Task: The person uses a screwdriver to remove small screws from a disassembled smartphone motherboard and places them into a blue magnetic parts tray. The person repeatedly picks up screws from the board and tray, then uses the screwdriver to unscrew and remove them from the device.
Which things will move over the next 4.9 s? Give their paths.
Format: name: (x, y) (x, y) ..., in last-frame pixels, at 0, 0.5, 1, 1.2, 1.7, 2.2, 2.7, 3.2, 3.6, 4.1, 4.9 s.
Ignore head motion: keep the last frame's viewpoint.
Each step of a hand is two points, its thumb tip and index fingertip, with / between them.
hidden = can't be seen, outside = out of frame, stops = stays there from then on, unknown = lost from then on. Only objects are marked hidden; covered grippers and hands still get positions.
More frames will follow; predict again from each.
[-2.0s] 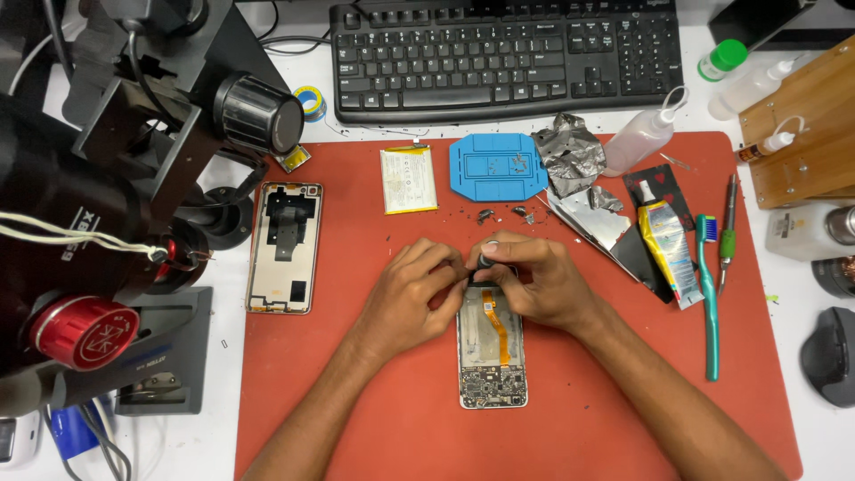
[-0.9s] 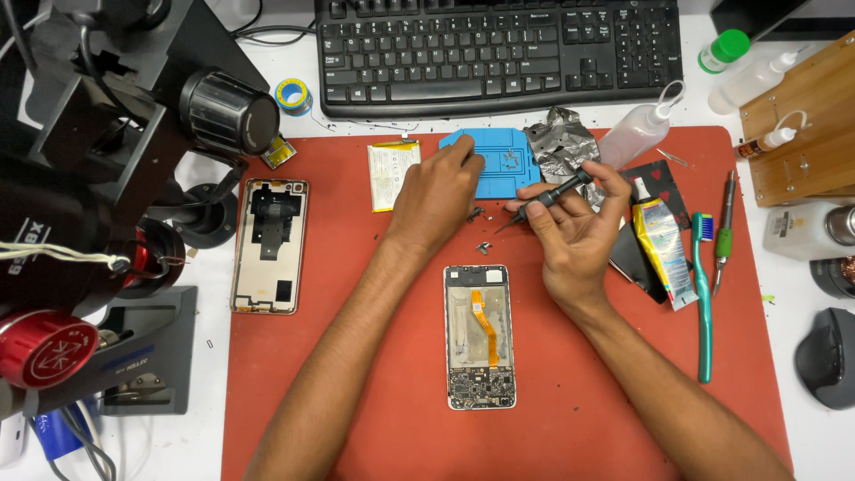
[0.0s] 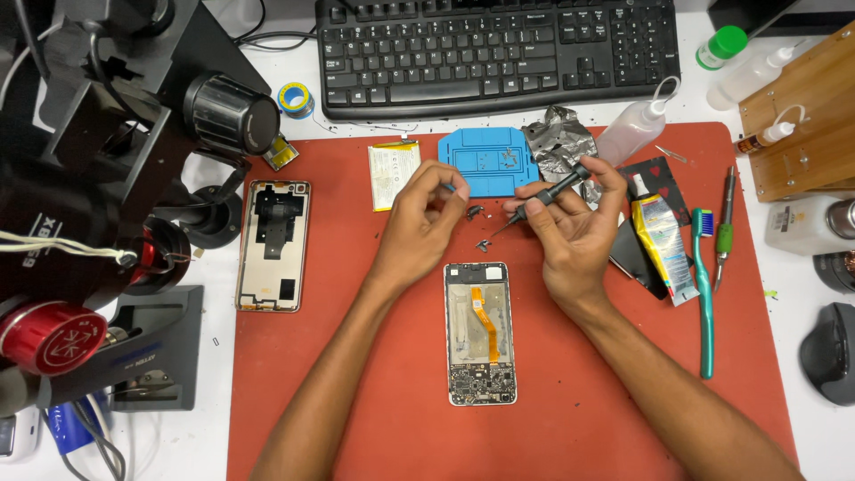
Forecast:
dark gray precision screwdriver: (548, 195) (551, 204) (549, 209) (547, 214) (562, 231) (562, 248) (565, 243) (523, 233) (491, 233) (472, 244) (449, 252)
tiny screw: hidden (487, 245) (487, 248) (484, 249) (490, 270) (496, 263) (495, 262) hidden hidden hidden hidden
left hand: (460, 193)/(466, 194) (476, 251)/(485, 249) (477, 254)/(486, 252) (486, 258)/(483, 257) (486, 272)/(489, 272) (491, 266)/(487, 268) (490, 265)/(485, 262) (451, 237)/(453, 227) (439, 272)/(433, 256) (451, 290)/(428, 276) (417, 259)/(400, 261)
right hand: (533, 201)/(588, 159) (548, 210)/(598, 169) (546, 217)/(601, 172) (539, 223)/(588, 179) (560, 240)/(615, 191) (538, 257)/(619, 235) (544, 242)/(623, 219) (503, 247)/(566, 196) (478, 248)/(516, 197) (461, 260)/(486, 214) (454, 267)/(451, 234)

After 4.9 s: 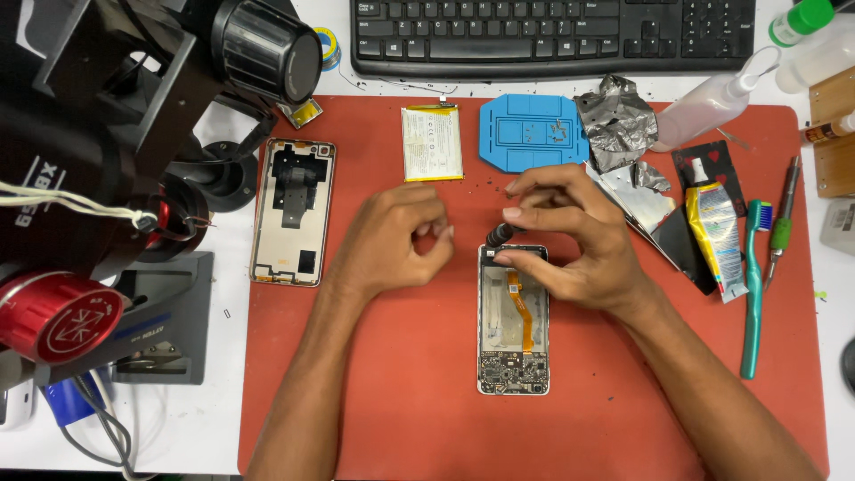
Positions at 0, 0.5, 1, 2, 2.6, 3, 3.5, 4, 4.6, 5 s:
dark gray precision screwdriver: (501, 234) (505, 237) (501, 240) (503, 236) (498, 238) (496, 242) (638, 148) (629, 144) stops
left hand: (453, 238)/(435, 239) (449, 202)/(439, 209) (451, 206)/(439, 211) (453, 208)/(446, 210) (446, 204)/(438, 212) (446, 207)/(438, 215) (466, 194)/(466, 193) (517, 142)/(527, 140) (518, 139)/(533, 137) (539, 130)/(535, 126)
right hand: (503, 250)/(507, 214) (502, 261)/(513, 217) (499, 262)/(508, 224) (491, 250)/(518, 221) (488, 253)/(501, 221) (480, 255)/(498, 234) (623, 150)/(700, 109) (607, 147)/(688, 109) stops

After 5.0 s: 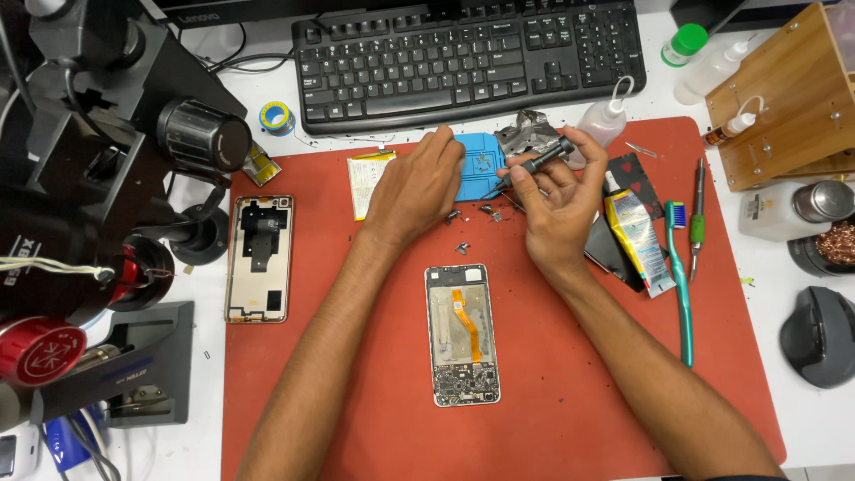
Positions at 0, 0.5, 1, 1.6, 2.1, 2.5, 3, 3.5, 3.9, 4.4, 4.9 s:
dark gray precision screwdriver: (533, 166) (533, 174) (511, 206) (499, 211) (497, 213) (503, 217) (516, 203) (521, 222) (516, 226) (486, 254) (492, 254)
tiny screw: hidden hidden (445, 252) (440, 254) (442, 259) (443, 263) (463, 251) (486, 263) (484, 265) hidden hidden
left hand: (459, 164)/(456, 161) (438, 205)/(447, 225) (431, 242)/(437, 264) (433, 253)/(433, 282) (432, 257)/(430, 286) (434, 258)/(432, 287) (419, 249)/(426, 267) (413, 235)/(421, 232) (410, 231)/(422, 233) (410, 232)/(422, 236) (413, 234)/(424, 240)
right hand: (517, 169)/(570, 130) (530, 171)/(579, 135) (502, 209)/(560, 162) (487, 216)/(534, 172) (485, 219)/(531, 171) (485, 221)/(540, 179) (500, 203)/(550, 161) (509, 225)/(544, 180) (505, 232)/(538, 188) (473, 269)/(483, 240) (487, 269)/(502, 241)

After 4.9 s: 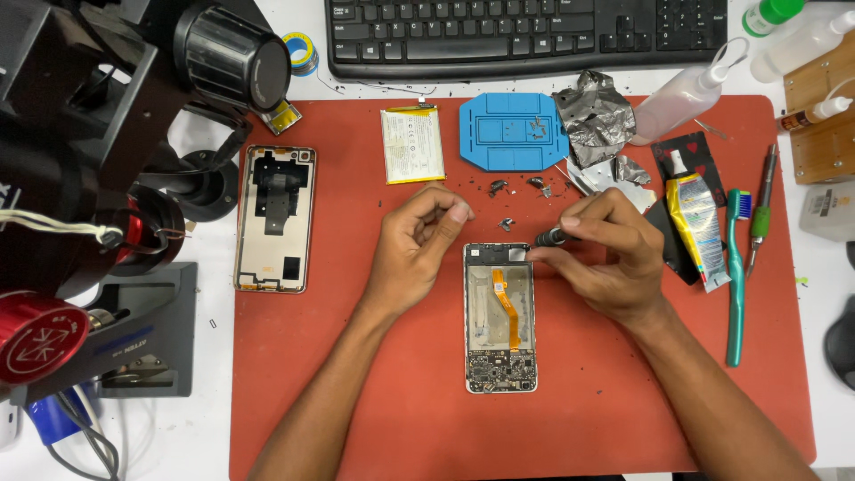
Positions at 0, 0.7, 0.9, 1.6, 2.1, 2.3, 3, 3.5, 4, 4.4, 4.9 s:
dark gray precision screwdriver: (552, 237) (562, 236) (555, 241) (555, 237) (557, 238) (555, 240) (553, 234) (579, 225) (583, 232) (581, 241) (575, 238)
left hand: (461, 206)/(471, 213) (455, 196)/(459, 220) (453, 200)/(457, 223) (458, 209)/(459, 234) (454, 207)/(458, 228) (447, 206)/(451, 219) (466, 216)/(463, 213) (455, 214)/(466, 230) (491, 246)/(495, 275) (494, 246)/(497, 268) (500, 248)/(503, 261)
right hand: (542, 252)/(569, 223) (556, 250)/(577, 222) (549, 254)/(568, 231) (543, 256)/(565, 224) (543, 257)/(564, 227) (545, 260)/(564, 230) (534, 252)/(555, 218) (554, 240)/(610, 190) (566, 241)/(626, 203) (553, 249)/(625, 225) (548, 249)/(614, 213)

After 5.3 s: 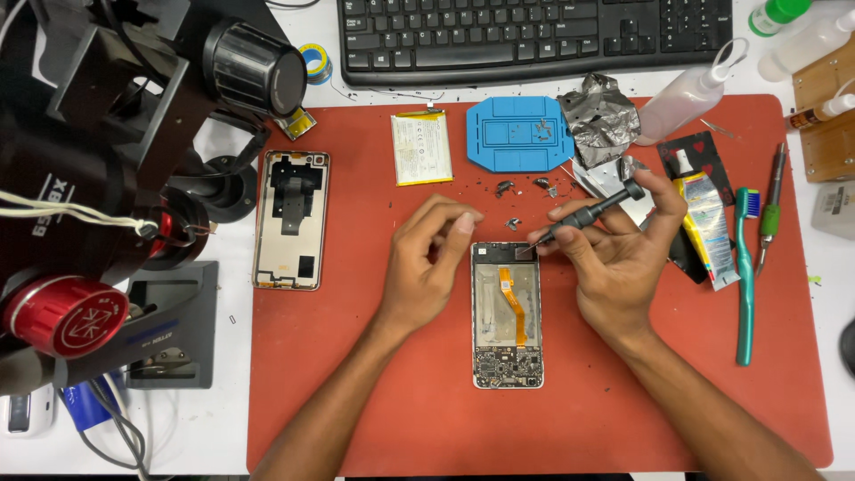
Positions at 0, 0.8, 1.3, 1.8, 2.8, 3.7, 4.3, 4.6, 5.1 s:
dark gray precision screwdriver: (585, 216) (583, 189) (530, 203) (518, 213) (502, 246) stops
tiny screw: (520, 253) (531, 234) hidden hidden hidden hidden hidden hidden hidden
left hand: (468, 221)/(483, 225) (472, 271)/(474, 251) stops
right hand: (563, 223)/(630, 180) (574, 199)/(627, 143) (519, 216)/(553, 159) (503, 228)/(535, 171) (500, 270)/(509, 237) (493, 259)/(501, 236) (497, 249)/(510, 226) (494, 255)/(514, 226) (492, 256)/(511, 228)

